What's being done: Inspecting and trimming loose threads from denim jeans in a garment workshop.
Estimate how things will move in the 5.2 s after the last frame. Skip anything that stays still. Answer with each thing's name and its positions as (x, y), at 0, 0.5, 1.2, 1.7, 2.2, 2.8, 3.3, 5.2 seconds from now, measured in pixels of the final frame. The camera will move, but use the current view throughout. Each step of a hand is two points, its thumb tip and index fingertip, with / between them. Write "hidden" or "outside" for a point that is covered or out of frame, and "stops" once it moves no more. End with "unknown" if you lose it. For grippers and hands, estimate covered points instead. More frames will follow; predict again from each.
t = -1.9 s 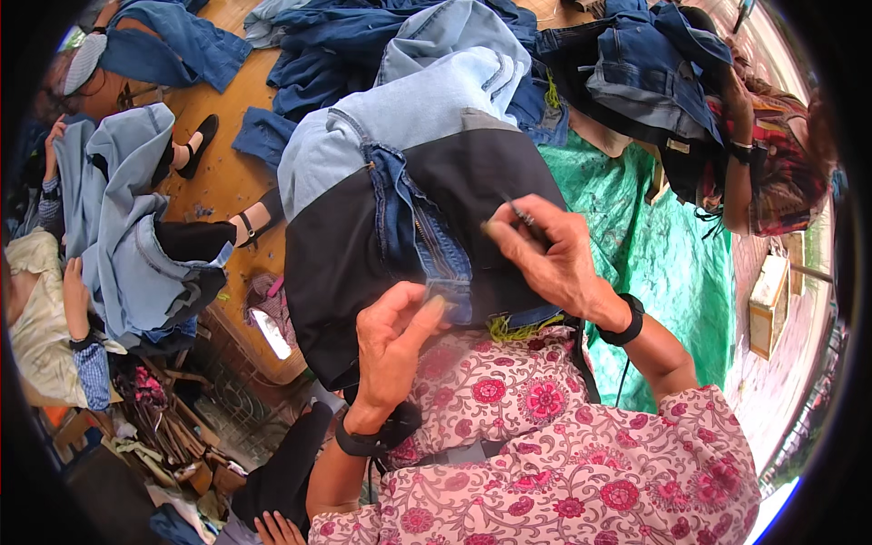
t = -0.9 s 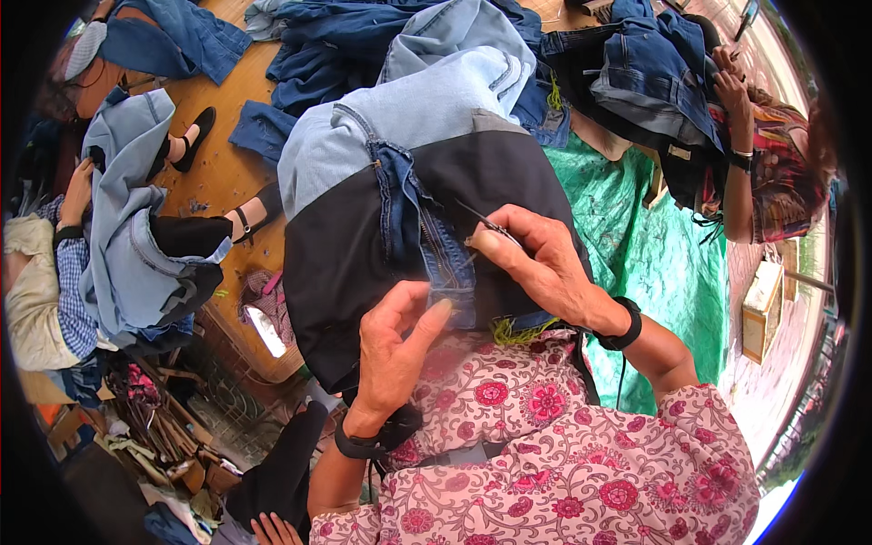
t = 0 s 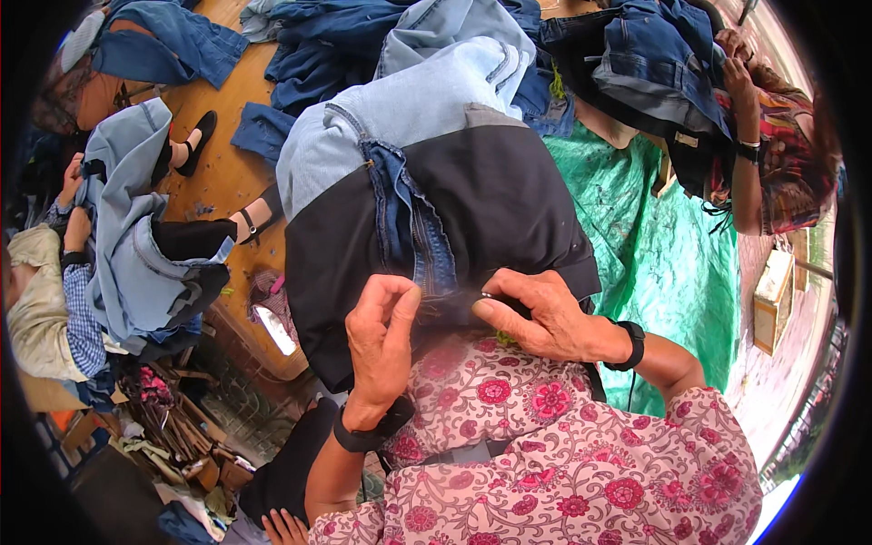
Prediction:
black thread snips: (490, 296) (486, 294) (466, 300) (466, 297) (465, 300) (462, 298) (463, 294) (484, 311)
left hand: (416, 292)/(414, 294) (419, 288)/(417, 286) (405, 281)/(417, 277) (406, 276)/(416, 275) (406, 273)/(417, 272) (413, 275)/(420, 274) (394, 289)/(402, 287) unknown
right hand: (483, 310)/(495, 306) (479, 314)/(498, 305) (454, 317)/(481, 303) (452, 312)/(481, 300) (454, 320)/(485, 303) (452, 317)/(484, 303) (451, 313)/(484, 300) (470, 331)/(493, 313)

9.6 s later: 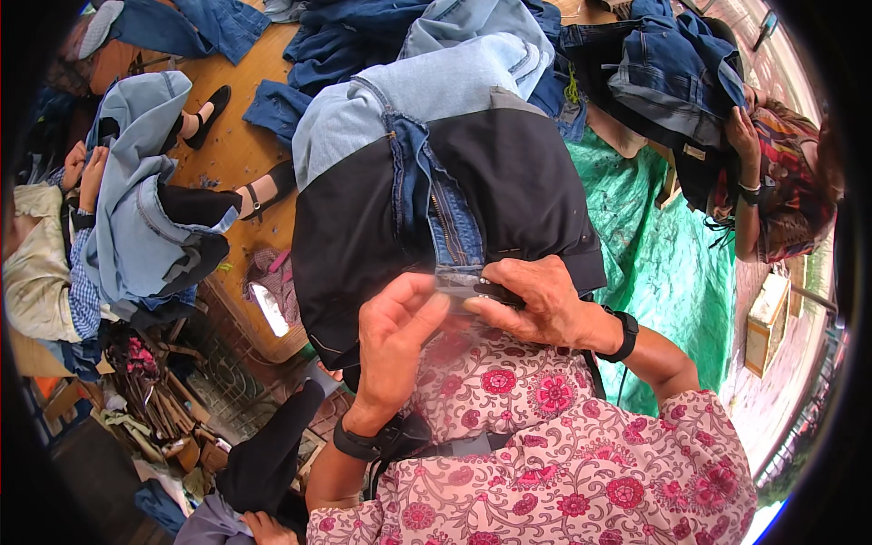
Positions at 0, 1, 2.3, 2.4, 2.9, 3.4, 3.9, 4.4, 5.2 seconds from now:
inside-out jeans with black waist lining: (436, 180) (435, 181) (429, 185) (429, 185) (435, 182) (429, 185) (405, 198) (418, 193) (431, 161)
black thread snips: (486, 287) (518, 238) (509, 257) (512, 252) (498, 281) (500, 347) (528, 180) (546, 243) (574, 200)
left hand: (442, 293)/(453, 291) (443, 294)/(454, 290) (451, 290)/(462, 287) (450, 290)/(462, 287) (460, 290)/(470, 286) (448, 288)/(461, 283) (488, 285)/(496, 287) (461, 301)/(467, 283) (451, 240)/(471, 242)
right hand: (470, 308)/(490, 288) (508, 249)/(513, 235) (491, 278)/(492, 279) (494, 271)/(497, 272) (490, 289)/(492, 271) (512, 359)/(498, 345) (554, 170)/(535, 156) (526, 252)/(529, 244) (546, 224)/(556, 212)

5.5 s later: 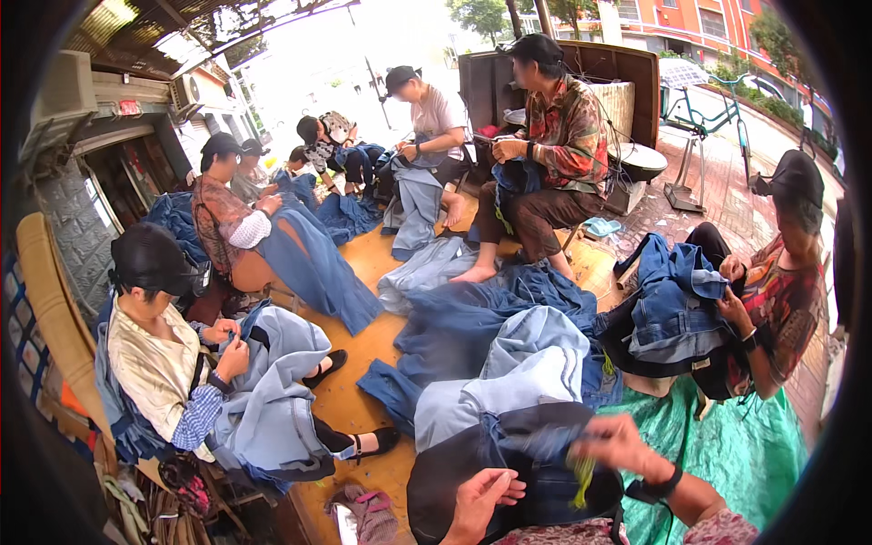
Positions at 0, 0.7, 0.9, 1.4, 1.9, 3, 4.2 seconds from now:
inside-out jeans with black waist lining: (504, 433) (493, 433) (491, 436) (485, 432) (493, 439) (497, 447) (495, 452)
black thread snips: (589, 436) (549, 489) (549, 469) (548, 445) (553, 422) (536, 505) (619, 403)
left hand: (508, 475)/(517, 477) (490, 477)/(497, 466) (512, 481)/(518, 474) (512, 490)/(517, 487) (411, 493)/(413, 493) (427, 535)/(422, 533) (393, 486)/(387, 491)
right hand: (573, 447)/(580, 449) (548, 498)/(542, 503) (548, 474)/(534, 485) (545, 450)/(540, 464) (545, 426)/(541, 445) (527, 514)/(540, 501) (603, 419)/(599, 406)

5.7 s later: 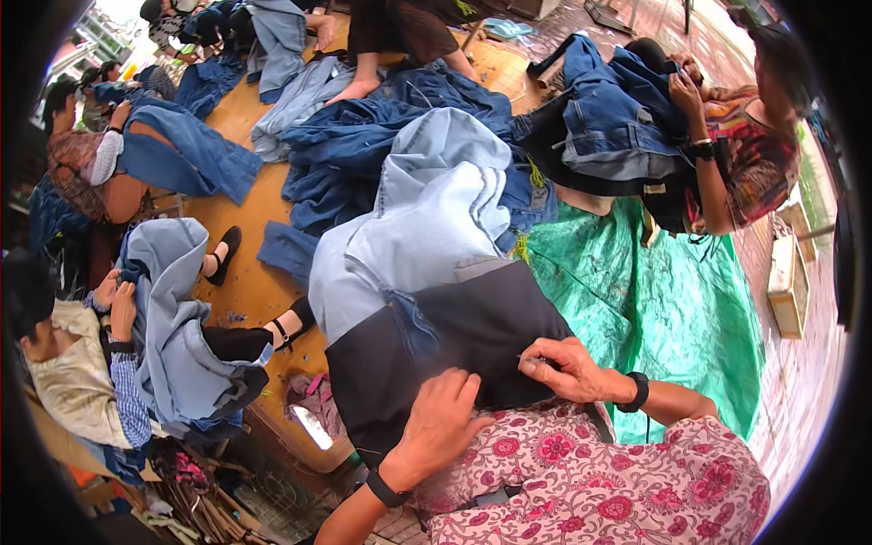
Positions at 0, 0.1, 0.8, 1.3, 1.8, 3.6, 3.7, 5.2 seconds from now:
inside-out jeans with black waist lining: (429, 307) (428, 307) (440, 299) (424, 311) (412, 307) (240, 45) (255, 46) (416, 319)
black thread snips: (537, 361) (556, 333) (550, 312) (553, 304) (549, 313) hidden hidden hidden
left hand: (490, 421)/(481, 378) (477, 415)/(473, 378) (474, 405)/(457, 389) (437, 423)/(444, 414) (526, 430)/(534, 395) (22, 234)/(38, 211) (22, 235)/(37, 207) (281, 404)/(288, 392)
right hand: (525, 367)/(526, 367) (545, 339)/(548, 342) (542, 325)/(548, 336) (545, 318)/(551, 326) (552, 317)/(549, 324) unknown

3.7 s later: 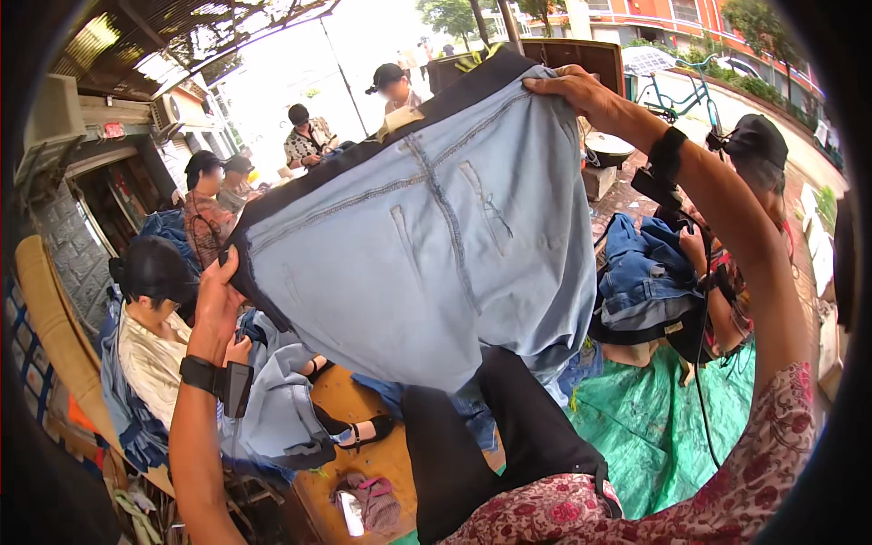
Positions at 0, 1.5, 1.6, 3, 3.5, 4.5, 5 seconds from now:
inside-out jeans with black waist lining: (425, 238) (475, 434) (475, 433) (495, 441) (506, 440) (508, 410) (491, 416)
left hand: (231, 246)/(244, 242) (345, 469)/(354, 464) (345, 470)/(354, 467) (366, 498)/(352, 491) (382, 462)/(367, 451) (440, 428)/(426, 407) (456, 419)/(451, 410)
right hand: (527, 81)/(532, 95) (564, 404)/(568, 400) (606, 415)/(608, 412) (587, 416)/(590, 423) (603, 471)/(602, 479) (567, 428)/(573, 430) (637, 371)/(627, 394)

